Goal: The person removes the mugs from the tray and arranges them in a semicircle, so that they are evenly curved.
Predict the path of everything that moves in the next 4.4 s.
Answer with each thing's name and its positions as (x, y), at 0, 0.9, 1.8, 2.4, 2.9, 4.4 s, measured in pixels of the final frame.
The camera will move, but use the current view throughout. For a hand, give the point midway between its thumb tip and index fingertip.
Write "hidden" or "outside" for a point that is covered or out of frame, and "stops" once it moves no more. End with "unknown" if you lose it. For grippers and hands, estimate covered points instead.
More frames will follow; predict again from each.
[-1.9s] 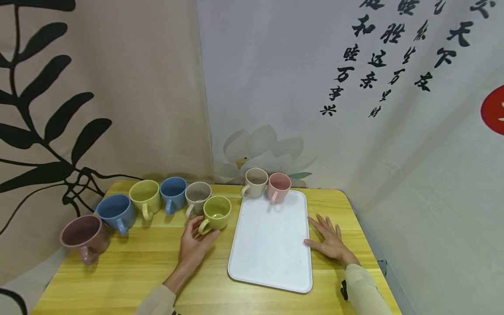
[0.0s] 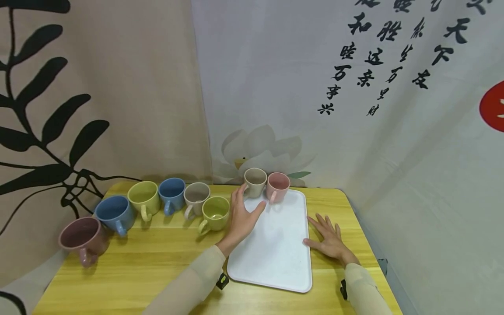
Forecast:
beige mug: (255, 182) (255, 181) (255, 182) (256, 188) (256, 194) (247, 208)
left hand: (251, 192) (252, 187) (253, 191) (248, 198) (247, 202) (232, 219)

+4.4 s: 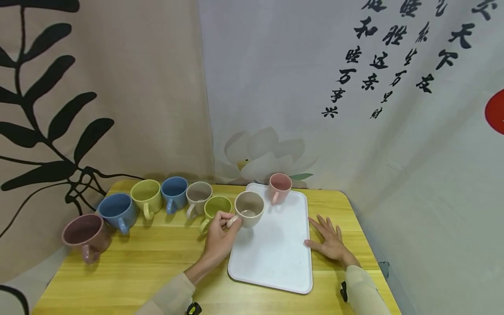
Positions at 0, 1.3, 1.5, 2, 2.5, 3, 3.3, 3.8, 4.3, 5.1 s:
beige mug: (249, 208) (222, 236) stops
left hand: (234, 218) (204, 245) (204, 246) (203, 246) (203, 245) (204, 245) (204, 244) (205, 244) (197, 239) (219, 203)

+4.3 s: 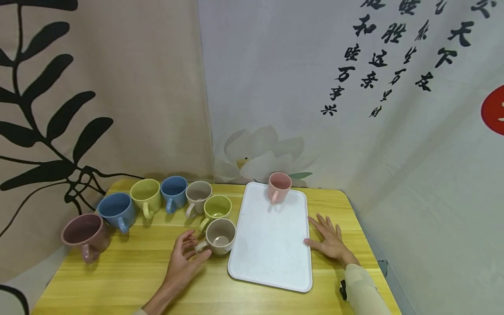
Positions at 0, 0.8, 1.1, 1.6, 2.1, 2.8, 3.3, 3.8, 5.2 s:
light pink mug: (279, 186) (279, 186) (279, 186) (279, 186) (279, 186) (280, 185) (279, 186) (279, 194) (281, 234)
left hand: (197, 238) (218, 202) (243, 194) (267, 188) (280, 187) (275, 190) (275, 194) (270, 201) (262, 238)

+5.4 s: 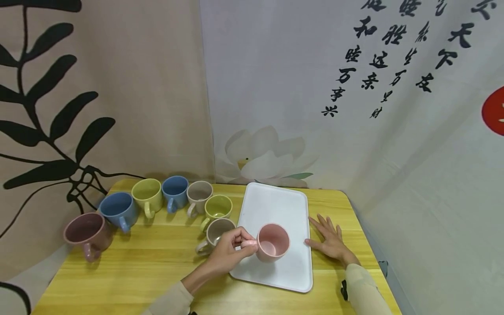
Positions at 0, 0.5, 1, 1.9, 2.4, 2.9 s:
light pink mug: (272, 242) (250, 258) (227, 266) (215, 267) stops
left hand: (252, 245) (227, 259) (204, 268) (192, 270) stops

